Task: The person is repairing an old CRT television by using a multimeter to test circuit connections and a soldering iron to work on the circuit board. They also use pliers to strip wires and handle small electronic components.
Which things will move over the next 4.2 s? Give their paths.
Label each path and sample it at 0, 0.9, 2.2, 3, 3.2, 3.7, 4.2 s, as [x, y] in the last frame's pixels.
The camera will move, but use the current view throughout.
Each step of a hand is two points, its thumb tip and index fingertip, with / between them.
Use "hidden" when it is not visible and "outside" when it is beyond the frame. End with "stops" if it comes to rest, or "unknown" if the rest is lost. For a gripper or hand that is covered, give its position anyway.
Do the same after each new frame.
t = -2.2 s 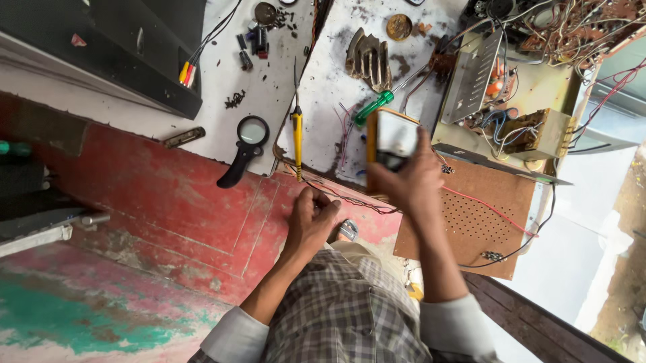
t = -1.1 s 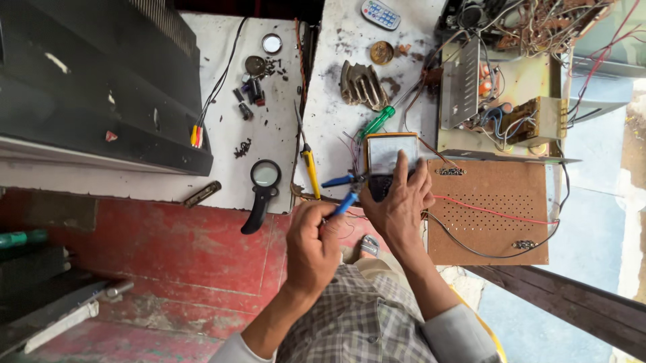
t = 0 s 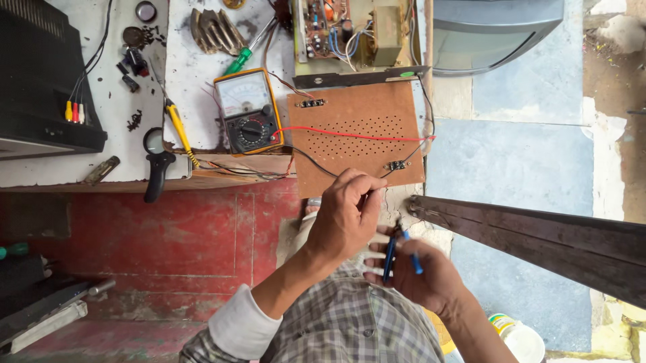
blue-handled wire cutter pliers: [401, 247] [397, 197] [355, 120] [360, 125] [361, 126] stops
small round flux tin: [233, 2] [233, 2] [233, 2] [241, 11] [237, 48] [252, 110] [260, 79]
left hand: [379, 190]/[380, 183] [390, 179]/[390, 173] [260, 227]/[260, 224] [219, 162]/[220, 162] [206, 108]/[204, 107] [233, 116]/[227, 100] [199, 126]/[194, 122]
right hand: [400, 241]/[379, 230] [385, 205]/[379, 189] [334, 121]/[343, 99] [244, 23]/outside [243, 70]/[236, 7] [254, 136]/[266, 80] [259, 97]/[268, 49]

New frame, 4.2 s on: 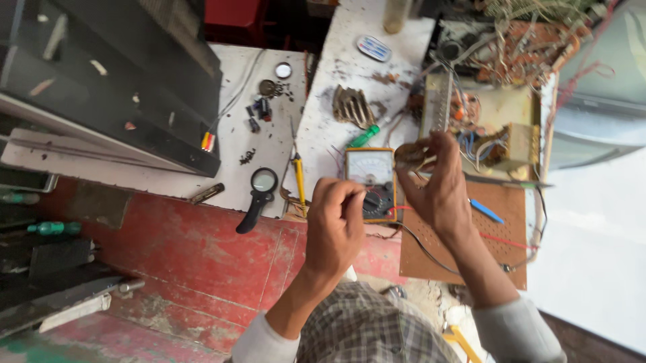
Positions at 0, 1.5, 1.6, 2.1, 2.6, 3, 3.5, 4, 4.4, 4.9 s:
small round flux tin: [411, 156] [387, 96] stops
yellow soldering iron: [298, 168] hidden [424, 259] outside outside outside outside outside outside outside
thin red wire: hidden hidden hidden hidden hidden hidden hidden hidden [575, 126] outside
left hand: [360, 192]/[357, 188] [365, 249]/[370, 242] [362, 259]/[368, 251] [293, 305]/[293, 300] [337, 266]/[333, 261] [626, 211]/[613, 213] [593, 135]/[588, 136] [613, 130]/[605, 131] [556, 131]/[556, 130] outside
right hand: [400, 170]/[432, 135] [381, 258]/[394, 227] [413, 273]/[427, 242] outside outside outside outside outside outside outside

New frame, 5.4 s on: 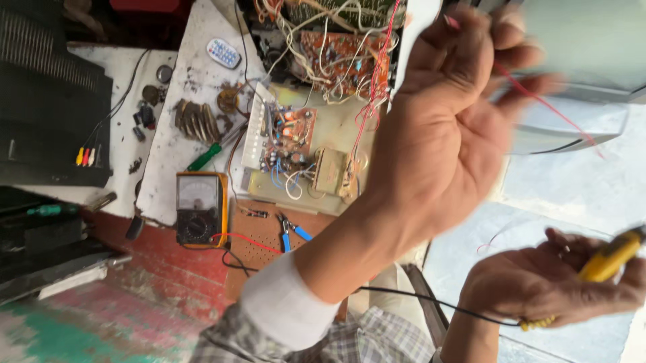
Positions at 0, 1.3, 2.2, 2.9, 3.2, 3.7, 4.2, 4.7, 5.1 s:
yellow soldering iron: [613, 256] [534, 183] [522, 218] [518, 238] [522, 242] [520, 239] [517, 241] [494, 243] [448, 228]
thin red wire: [535, 98] [427, 106] [459, 84] [445, 95] [441, 86] [441, 96] [439, 101] [438, 111] [438, 121]
left hand: [473, 40]/[466, 34] [417, 117]/[415, 117] [396, 86]/[414, 83] [375, 85]/[381, 91] [367, 85]/[379, 90] [361, 90]/[376, 89] [377, 84]/[394, 88] [383, 86]/[388, 95] [379, 88]/[389, 94]
right hand: [629, 302]/[628, 252] [556, 210]/[540, 192] [541, 243]/[530, 224] [536, 266]/[525, 245] [537, 271]/[527, 250] [536, 269]/[524, 248] [532, 271]/[522, 250] [508, 273]/[499, 253] [456, 249]/[457, 228]

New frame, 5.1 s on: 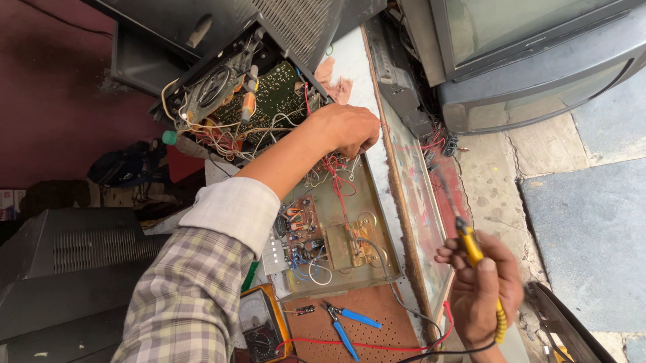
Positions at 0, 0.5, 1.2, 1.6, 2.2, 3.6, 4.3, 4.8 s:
yellow soldering iron: [468, 242] [413, 230] [399, 222] [397, 222] [398, 220] [397, 219] [405, 224] [419, 229]
right hand: [488, 261]/[480, 238] [411, 234]/[418, 221] [389, 222]/[394, 213] [388, 221]/[393, 212] [388, 220]/[393, 210] [387, 220]/[392, 209] [397, 224]/[401, 213] [419, 229]/[424, 223]

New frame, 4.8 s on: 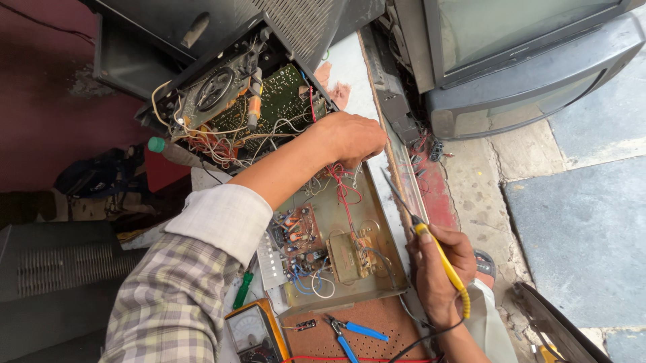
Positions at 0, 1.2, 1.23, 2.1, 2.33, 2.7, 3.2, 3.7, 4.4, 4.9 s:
blue-handled wire cutter pliers: [347, 334] [347, 334] [347, 334] [347, 334] [347, 334] [347, 334] [338, 314] [403, 354] [431, 104] [460, 163]
yellow soldering iron: [425, 237] [501, 331] [497, 337] [201, 362] [224, 309] [221, 308] [237, 310] stops
thin red wire: hidden hidden hidden hidden hidden hidden hidden hidden [394, 118] [410, 116]
left hand: [345, 159]/[359, 158] [375, 123]/[382, 122] [375, 119]/[379, 118] outside [231, 323]/[220, 308] [230, 316]/[214, 305] [214, 339]/[196, 336] [327, 289]/[329, 270] [315, 176]/[328, 165] [363, 114]/[376, 104]
right hand: [427, 237]/[433, 231] [490, 341]/[499, 327] [485, 345]/[496, 331] outside outside [430, 239]/[425, 229] [345, 345]/[341, 312] outside/[389, 348] [417, 111]/[409, 96] [452, 150]/[442, 141]

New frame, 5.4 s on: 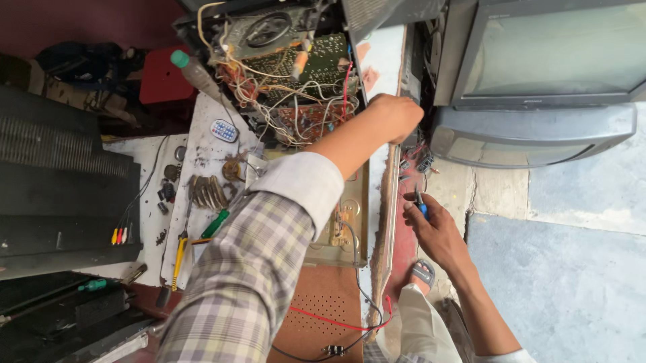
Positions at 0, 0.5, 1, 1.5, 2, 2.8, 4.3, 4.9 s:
blue-handled wire cutter pliers: [420, 204] [396, 176] [391, 159] [392, 157] [411, 176] [385, 167] [396, 170] [407, 179]
thin red wire: [405, 140] [416, 143] [409, 141] [410, 140] [410, 147] [357, 143] stops
left hand: [387, 135]/[396, 129] [394, 131]/[404, 135] [394, 133]/[409, 134] [394, 132]/[411, 133] [392, 125]/[399, 133] [309, 140]/[313, 145] [309, 148]/[308, 152] [307, 157]/[309, 162]
right hand: [408, 205]/[408, 201] [386, 176]/[396, 168] [379, 159]/[388, 151] [380, 158]/[389, 156] [400, 172]/[400, 169] [369, 169]/[371, 171] [381, 168]/[378, 165] [392, 176]/[395, 171]

